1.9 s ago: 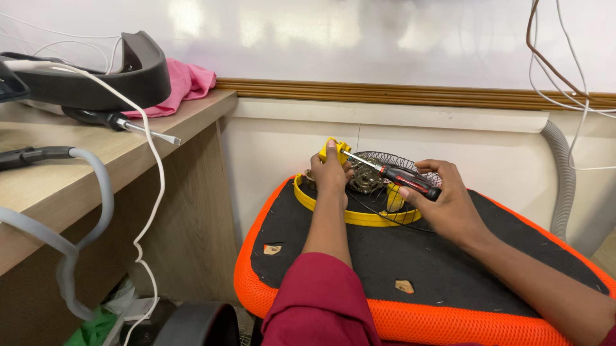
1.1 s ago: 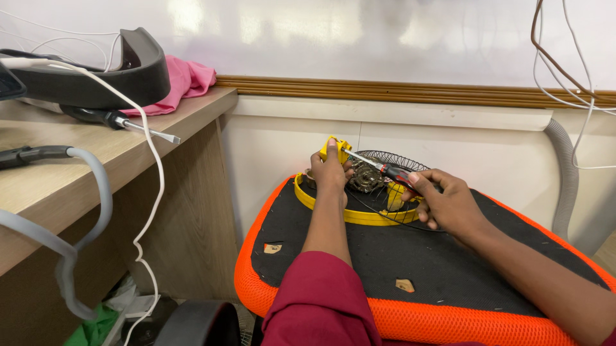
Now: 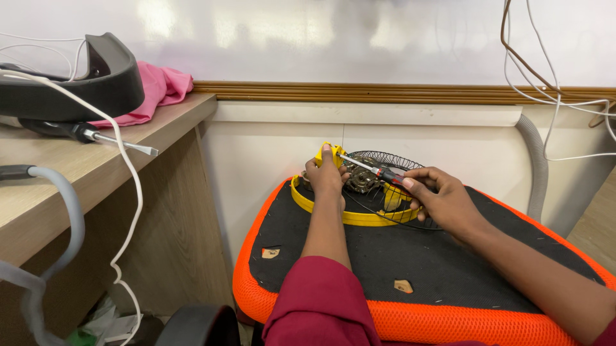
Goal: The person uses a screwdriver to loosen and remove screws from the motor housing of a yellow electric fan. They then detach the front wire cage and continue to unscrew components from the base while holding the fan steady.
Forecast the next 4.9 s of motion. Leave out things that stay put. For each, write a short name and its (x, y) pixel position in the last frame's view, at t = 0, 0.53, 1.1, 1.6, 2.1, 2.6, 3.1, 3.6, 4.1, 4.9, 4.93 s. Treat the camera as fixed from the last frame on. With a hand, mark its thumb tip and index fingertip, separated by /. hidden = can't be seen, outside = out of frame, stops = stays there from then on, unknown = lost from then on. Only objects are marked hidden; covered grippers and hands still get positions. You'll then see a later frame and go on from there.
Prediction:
red and black screwdriver: (387, 175) (384, 172) (387, 170) (390, 172) (392, 171) (390, 171) (392, 169) (390, 171) (396, 165) (381, 173) (380, 173)
right hand: (405, 182)/(404, 179) (410, 184)/(408, 180) (407, 185)/(414, 171) (424, 169)/(412, 184) (410, 184)/(417, 176) (419, 174)/(415, 181) (415, 179)/(415, 174) (420, 170)/(414, 194) (424, 172)/(426, 169) (400, 197)/(397, 173) (400, 195)/(396, 172)

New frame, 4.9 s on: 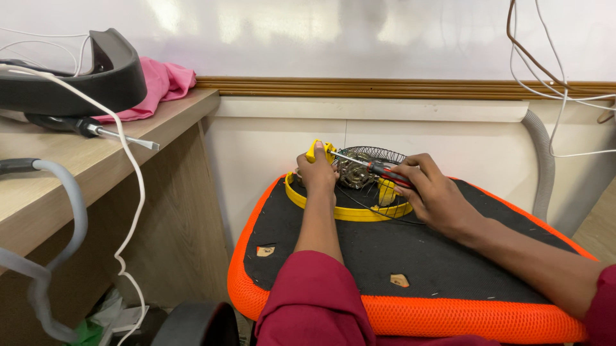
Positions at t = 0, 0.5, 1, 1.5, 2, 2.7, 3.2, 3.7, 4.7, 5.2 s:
red and black screwdriver: (378, 169) (373, 161) (383, 164) (384, 163) (377, 169) (387, 180) (370, 183) (354, 196) (354, 195) (356, 187)
small yellow plastic fan bracket: (321, 152) (314, 154) (322, 150) (322, 148) (315, 147) (324, 149) (312, 153) (307, 148) (308, 143) (302, 144)
round black wire fan cage: (382, 183) (382, 183) (382, 183) (382, 183) (382, 183) (394, 185) (397, 182) (391, 184) (394, 157) (419, 123)
left hand: (318, 143)/(317, 154) (313, 145)/(311, 154) (322, 142)/(320, 151) (321, 140)/(320, 150) (328, 139)/(315, 145) (342, 147)/(322, 147) (326, 149)/(308, 151) (325, 149)/(303, 146) (325, 141)/(301, 140) (318, 140)/(298, 142)
right hand: (398, 191)/(394, 168) (390, 175)/(392, 159) (401, 168)/(402, 160) (398, 177)/(402, 164) (388, 185)/(389, 167) (428, 154)/(433, 157) (429, 172)/(436, 187) (433, 172)/(441, 198) (474, 143)/(456, 162) (505, 136)/(488, 162)

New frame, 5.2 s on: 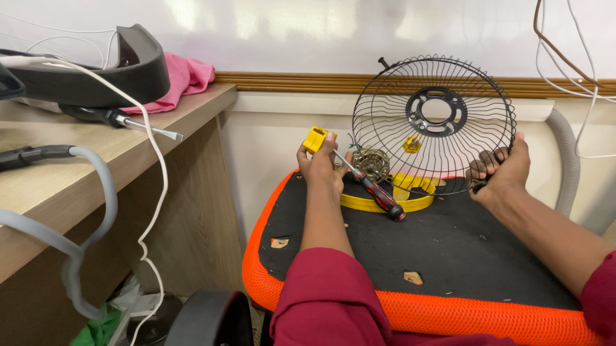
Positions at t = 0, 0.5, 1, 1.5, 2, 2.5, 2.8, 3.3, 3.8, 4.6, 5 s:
red and black screwdriver: (369, 185) (364, 182) (369, 183) (370, 181) (393, 180) (425, 207) (427, 208) (400, 134) (382, 163) stops
small yellow plastic fan bracket: (316, 140) (319, 140) (326, 134) (329, 133) (337, 138) (350, 183) (348, 190) (331, 142) (320, 156) (318, 161) (317, 161)
round black wire fan cage: (434, 121) (392, 133) (383, 133) (391, 133) stops
left hand: (332, 137)/(312, 138) (328, 135)/(313, 141) (335, 131)/(320, 134) (333, 130)/(323, 132) (352, 137)/(332, 136) (359, 172)/(345, 185) (351, 177)/(337, 192) (337, 128)/(324, 143) (324, 147)/(317, 156) (322, 150)/(314, 160) (320, 152)/(312, 161)
right hand: (524, 136)/(505, 162) (470, 132)/(449, 150) (448, 139)/(449, 141) (384, 213)/(387, 186) (406, 207)/(408, 194) (448, 227)/(445, 215) (446, 223)/(450, 211) (428, 134)/(430, 119) (413, 165)/(413, 180) (412, 163)/(412, 179) (399, 175)/(409, 164)

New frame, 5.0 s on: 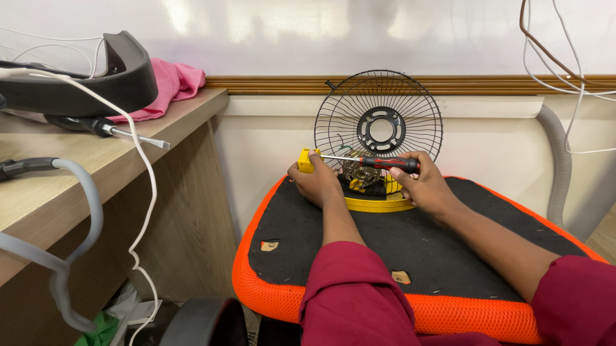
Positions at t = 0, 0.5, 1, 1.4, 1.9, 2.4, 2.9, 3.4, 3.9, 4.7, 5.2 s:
right hand: (390, 172)/(399, 162) (404, 161)/(408, 170) (398, 171)/(401, 163) (396, 169)/(405, 159) (400, 160)/(404, 178) (393, 177)/(400, 173) (395, 171)/(402, 160) (399, 166)/(404, 163) (402, 163)/(404, 185) (393, 171)/(396, 166) (394, 166)/(399, 175)

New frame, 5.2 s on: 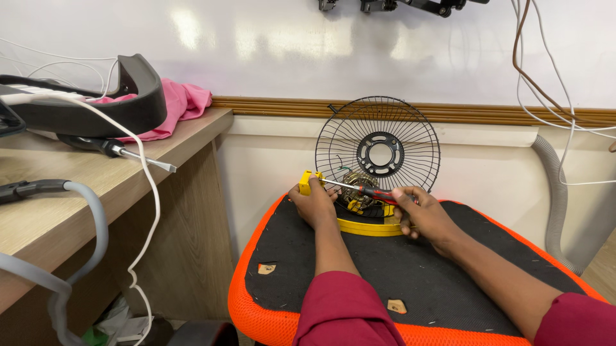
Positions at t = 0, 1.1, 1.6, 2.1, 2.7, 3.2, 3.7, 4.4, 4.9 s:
red and black screwdriver: (369, 192) (370, 193) (371, 191) (376, 187) (377, 187) (377, 189) (398, 179) (435, 195) (428, 206)
small yellow plastic fan bracket: (309, 182) (309, 181) (310, 181) (315, 179) (316, 181) (317, 180) (318, 179) (341, 176) (354, 186)
left hand: (311, 176)/(305, 181) (312, 177)/(306, 181) (313, 176)/(307, 181) (319, 174)/(313, 179) (315, 173)/(312, 182) (317, 172)/(313, 181) (317, 171)/(312, 179) (349, 172)/(340, 169) (348, 180)/(348, 166)
right hand: (395, 192)/(399, 200) (395, 196)/(398, 202) (397, 193)/(397, 201) (405, 182)/(410, 202) (408, 184)/(414, 202) (402, 195)/(407, 203) (436, 168)/(432, 189) (470, 176)/(451, 186) (449, 179)/(447, 197)

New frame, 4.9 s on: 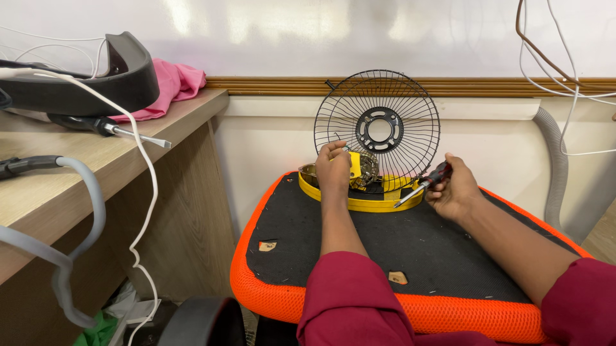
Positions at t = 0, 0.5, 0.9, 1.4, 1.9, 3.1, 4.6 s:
red and black screwdriver: (427, 183) (426, 183) (427, 178) (429, 173) (421, 166) (414, 162) (415, 161)
small yellow plastic fan bracket: (352, 164) (371, 185) (373, 192) (371, 189) (374, 188) (392, 185) (388, 188)
left hand: (346, 158)/(345, 144) (364, 167)/(366, 177) (369, 157)/(374, 177) (354, 150)/(353, 164) (363, 163)/(362, 167) (390, 181)/(386, 176) (393, 196)/(386, 179)
right hand: (449, 154)/(447, 173) (450, 158)/(447, 175) (461, 158)/(451, 172) (464, 156)/(452, 172) (451, 136)/(457, 138) (423, 136)/(446, 128) (426, 149)/(448, 140)

